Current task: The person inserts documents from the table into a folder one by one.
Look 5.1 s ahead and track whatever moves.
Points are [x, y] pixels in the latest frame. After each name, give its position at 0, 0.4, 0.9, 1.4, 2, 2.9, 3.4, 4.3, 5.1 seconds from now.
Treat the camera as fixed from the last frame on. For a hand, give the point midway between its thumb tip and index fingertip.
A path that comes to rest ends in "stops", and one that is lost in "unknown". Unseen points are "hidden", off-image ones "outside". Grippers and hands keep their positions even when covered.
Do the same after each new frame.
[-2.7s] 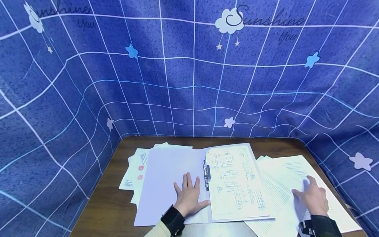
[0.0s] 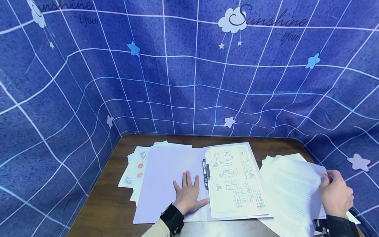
white sheet with plain printed text: [293, 195] [304, 188] [316, 176] [319, 172] [318, 167] [298, 166] [280, 168] [253, 173] [239, 178]
right hand: [325, 173] [343, 167] [367, 161] [371, 169] [370, 165] [345, 145] [316, 138] [269, 138] [250, 142]

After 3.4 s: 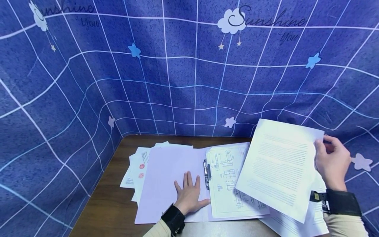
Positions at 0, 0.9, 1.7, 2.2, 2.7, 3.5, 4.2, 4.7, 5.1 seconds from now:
white sheet with plain printed text: [281, 168] [253, 173] [240, 178] [238, 179] [237, 180] stops
right hand: [317, 138] [269, 138] [251, 142] [245, 143] [243, 143] [242, 146] [243, 149] stops

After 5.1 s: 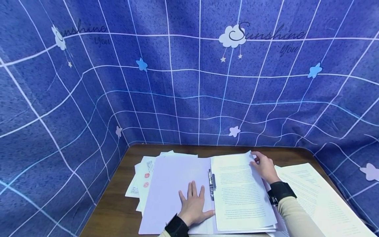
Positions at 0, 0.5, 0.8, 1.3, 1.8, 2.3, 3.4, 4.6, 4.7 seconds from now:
right hand: [248, 157] [248, 159] [250, 162] [257, 163] [278, 168] [298, 177] [312, 192] [315, 191] [318, 190]

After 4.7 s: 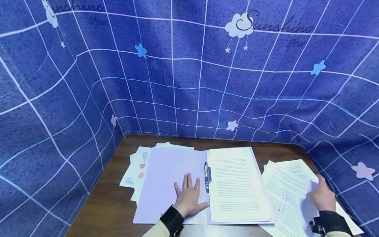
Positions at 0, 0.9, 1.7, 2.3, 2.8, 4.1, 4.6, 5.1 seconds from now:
white text sheet with red line diagram: [285, 201] [286, 202] [289, 202] [302, 196] [314, 188] [322, 149] [316, 154] [300, 159]
right hand: [311, 186] [307, 194] [311, 188] [327, 173] [340, 164] [369, 146] [360, 145] [336, 144]

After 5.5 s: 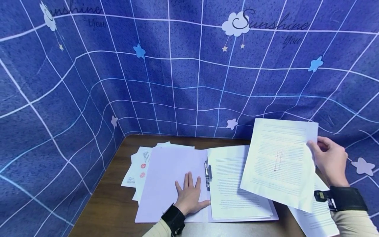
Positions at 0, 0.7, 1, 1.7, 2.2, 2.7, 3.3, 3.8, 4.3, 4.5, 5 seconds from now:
white text sheet with red line diagram: [281, 162] [254, 171] [247, 173] [238, 178] [237, 178] stops
right hand: [309, 139] [271, 144] [261, 146] [249, 149] [247, 150] [246, 150] [244, 156] [243, 165] stops

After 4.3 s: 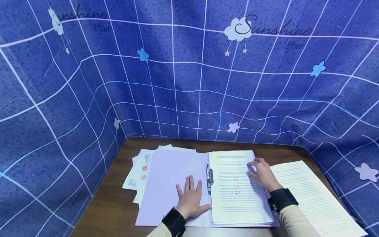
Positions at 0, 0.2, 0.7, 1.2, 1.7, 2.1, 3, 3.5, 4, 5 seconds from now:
right hand: [245, 169] [245, 168] [245, 168] [253, 166] [271, 171] [288, 176] [310, 184] [311, 186] [312, 188] [314, 194]

